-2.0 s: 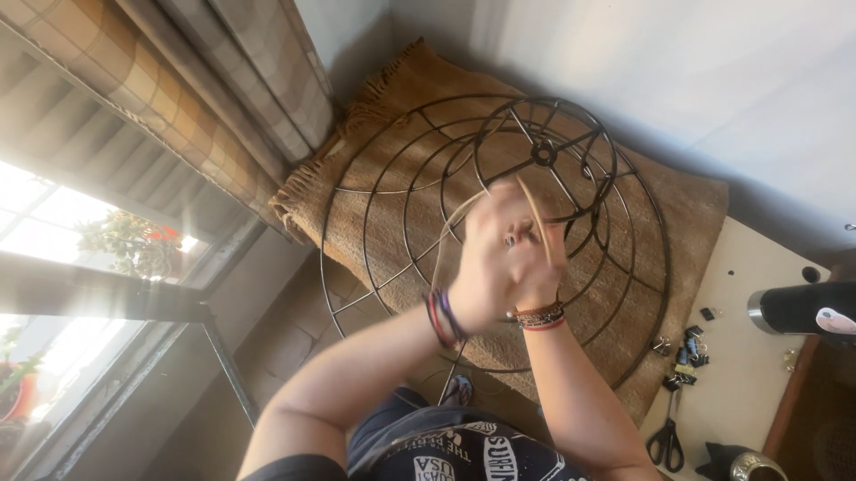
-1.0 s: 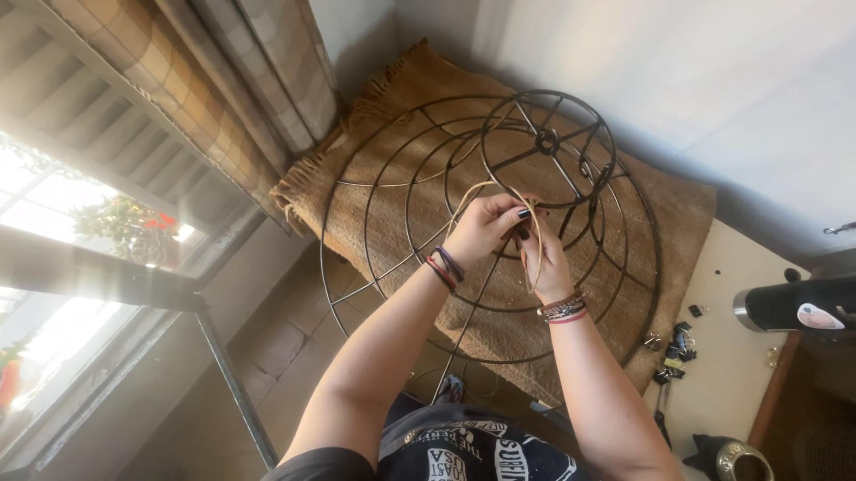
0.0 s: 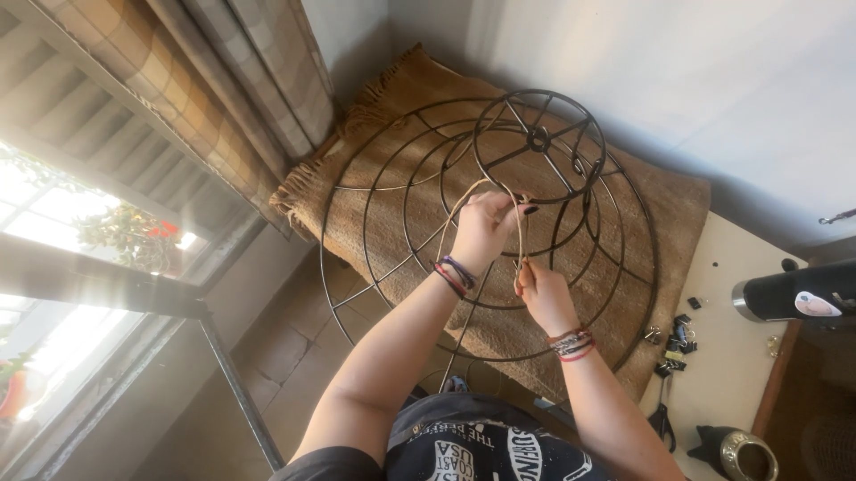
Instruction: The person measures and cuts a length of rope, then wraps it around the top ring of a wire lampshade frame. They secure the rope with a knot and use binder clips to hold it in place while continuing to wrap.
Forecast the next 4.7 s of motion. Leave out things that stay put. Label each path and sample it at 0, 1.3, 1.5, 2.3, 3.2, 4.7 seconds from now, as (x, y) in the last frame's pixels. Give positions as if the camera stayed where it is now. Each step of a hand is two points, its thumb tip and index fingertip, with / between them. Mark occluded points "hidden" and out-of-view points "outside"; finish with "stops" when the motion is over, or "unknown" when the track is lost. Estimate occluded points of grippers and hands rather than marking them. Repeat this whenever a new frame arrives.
long tan rope: (519, 227) (510, 197) (523, 266) (516, 268) (497, 247) (512, 270)
right hand: (523, 265)/(522, 290) (525, 235)/(533, 228) (525, 334)/(526, 342) (514, 324)/(519, 337) (503, 325)/(527, 305) (496, 379)/(499, 396)

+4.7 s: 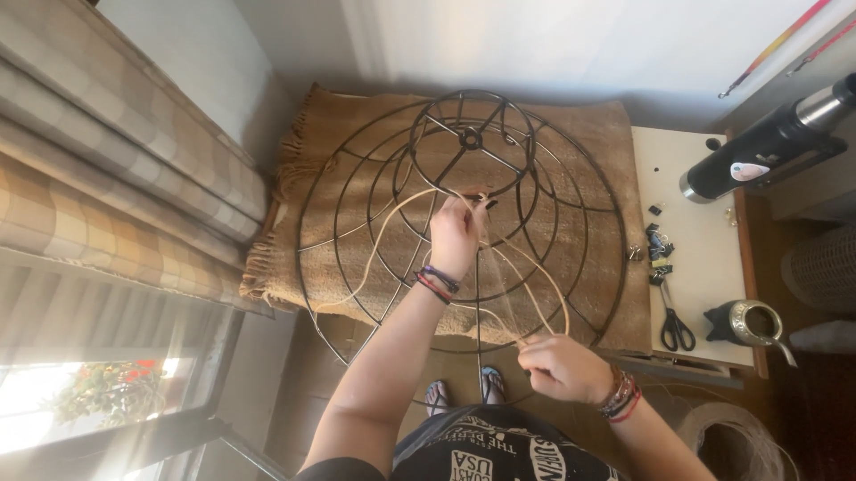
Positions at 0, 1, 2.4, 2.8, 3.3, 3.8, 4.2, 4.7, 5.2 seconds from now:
long tan rope: (503, 261) (492, 226) (506, 262) (511, 271) (486, 282) (482, 294) (497, 283) (522, 293) (502, 306)
right hand: (533, 363)/(543, 377) (503, 232)/(513, 224) (520, 322)/(516, 321) (528, 296)/(527, 297) (515, 292)/(521, 307) (519, 349)/(527, 336) (506, 251)/(509, 260) (531, 342)/(537, 347) (523, 274)/(522, 280)

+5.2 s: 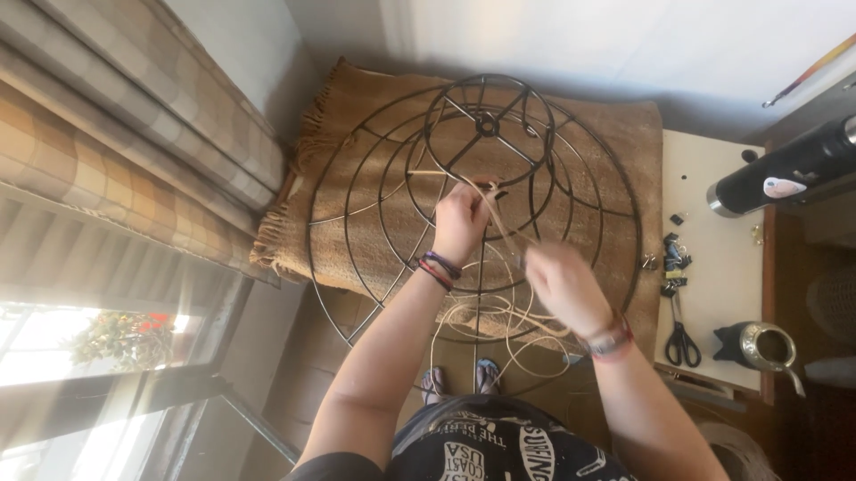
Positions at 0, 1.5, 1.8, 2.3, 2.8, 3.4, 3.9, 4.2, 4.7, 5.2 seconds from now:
left hand: (496, 194)/(486, 205) (498, 195)/(497, 195) (503, 195)/(498, 188) (495, 187)/(500, 177) (487, 191)/(489, 191) (487, 188)/(488, 188) (491, 192)/(487, 187) (481, 204)/(483, 195) (470, 201)/(464, 191) (477, 213)/(479, 208)
right hand: (531, 271)/(529, 277) (521, 220)/(517, 227) (508, 234)/(507, 244) (511, 218)/(508, 236) (511, 190)/(495, 203) (492, 170)/(480, 170) (498, 194)/(493, 181) (496, 205)/(498, 187) (490, 197)/(488, 189) (490, 199)/(490, 197)

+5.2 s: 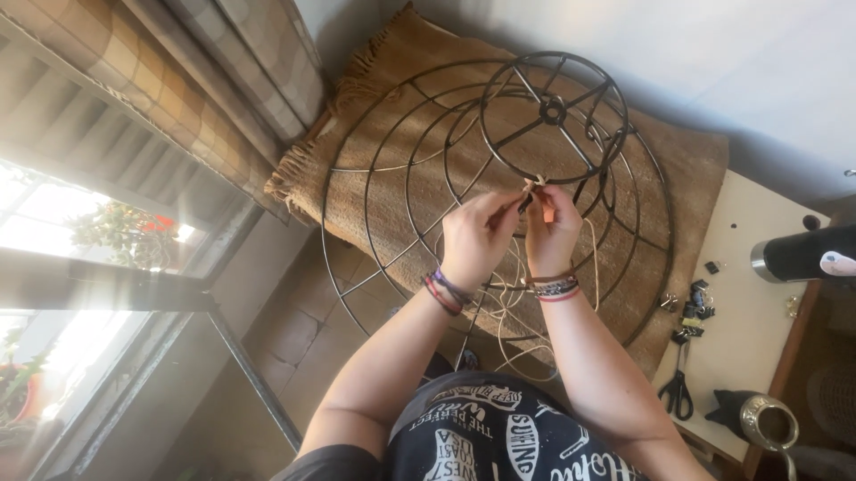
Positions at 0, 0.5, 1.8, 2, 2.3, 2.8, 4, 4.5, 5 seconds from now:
long tan rope: (510, 297) (530, 289) (508, 278) (509, 279) (509, 277) (513, 278) (501, 281) (544, 242) (483, 257)
left hand: (518, 203)/(522, 198) (515, 301)/(535, 288) (533, 185)/(534, 177) (534, 184)/(537, 175) (536, 182)/(540, 169) (536, 187)/(534, 180) (524, 166)/(533, 159) (539, 271)/(539, 272) (331, 255)/(335, 270)
right hand: (533, 192)/(534, 190) (541, 203)/(523, 190) (545, 204)/(528, 207) (543, 204)/(528, 206) (544, 205)/(527, 207) (565, 196)/(550, 198) (525, 177)/(522, 175) (554, 208)/(538, 206) (531, 199)/(517, 179)

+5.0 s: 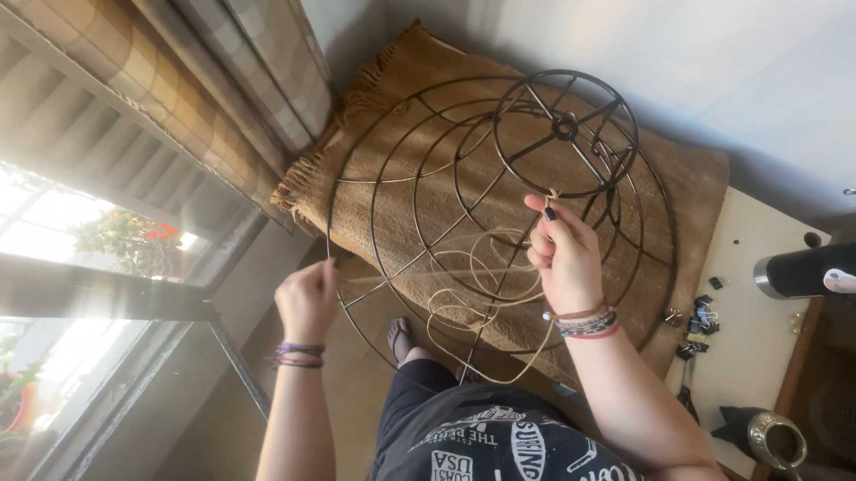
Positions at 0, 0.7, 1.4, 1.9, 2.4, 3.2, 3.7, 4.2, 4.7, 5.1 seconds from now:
long tan rope: (492, 273) (516, 278) (508, 291) (516, 291) (514, 294) (505, 288) (498, 285) (525, 290) (516, 293) (510, 298)
left hand: (340, 268)/(343, 283) (549, 218)/(547, 194) (532, 191)/(544, 193) (534, 184)/(539, 179) (519, 214)/(522, 221) (401, 351)/(401, 369) (474, 270)/(477, 252) (546, 209)/(544, 198) (537, 211)/(543, 183) (537, 187)/(554, 174)
right hand: (542, 216)/(528, 197) (577, 214)/(568, 209) (546, 195)/(537, 197) (532, 197)/(526, 203) (538, 201)/(521, 195) (552, 215)/(535, 214) (551, 213)/(536, 219) (557, 215)/(543, 217) (559, 201)/(558, 195) (540, 179)/(529, 178)

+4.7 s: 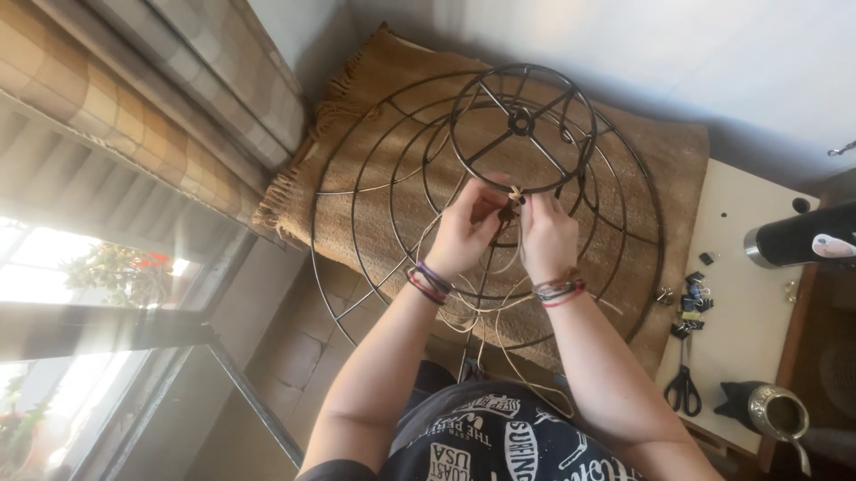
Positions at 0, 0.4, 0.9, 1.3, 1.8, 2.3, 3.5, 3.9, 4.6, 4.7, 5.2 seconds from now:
long tan rope: (492, 294) (485, 299) (485, 294) (479, 300) (484, 287) (499, 272) (504, 270) (479, 277) (491, 301) (498, 300) (512, 289)
left hand: (502, 210)/(504, 182) (499, 187)/(515, 172) (502, 189)/(502, 185) (488, 197)/(484, 200) (493, 197)/(492, 184) (482, 196)/(482, 197) (457, 343)/(458, 339) (448, 321)/(443, 321) (507, 218)/(503, 197) (507, 219)/(501, 190) (509, 216)/(513, 198)
right hand: (527, 196)/(526, 190) (504, 177)/(493, 178) (492, 193)/(494, 185) (512, 204)/(504, 201) (508, 198)/(507, 203) (507, 200)/(499, 215) (528, 212)/(513, 205) (516, 218)/(507, 211) (541, 199)/(531, 198) (535, 195)/(526, 198) (551, 210)/(537, 222)

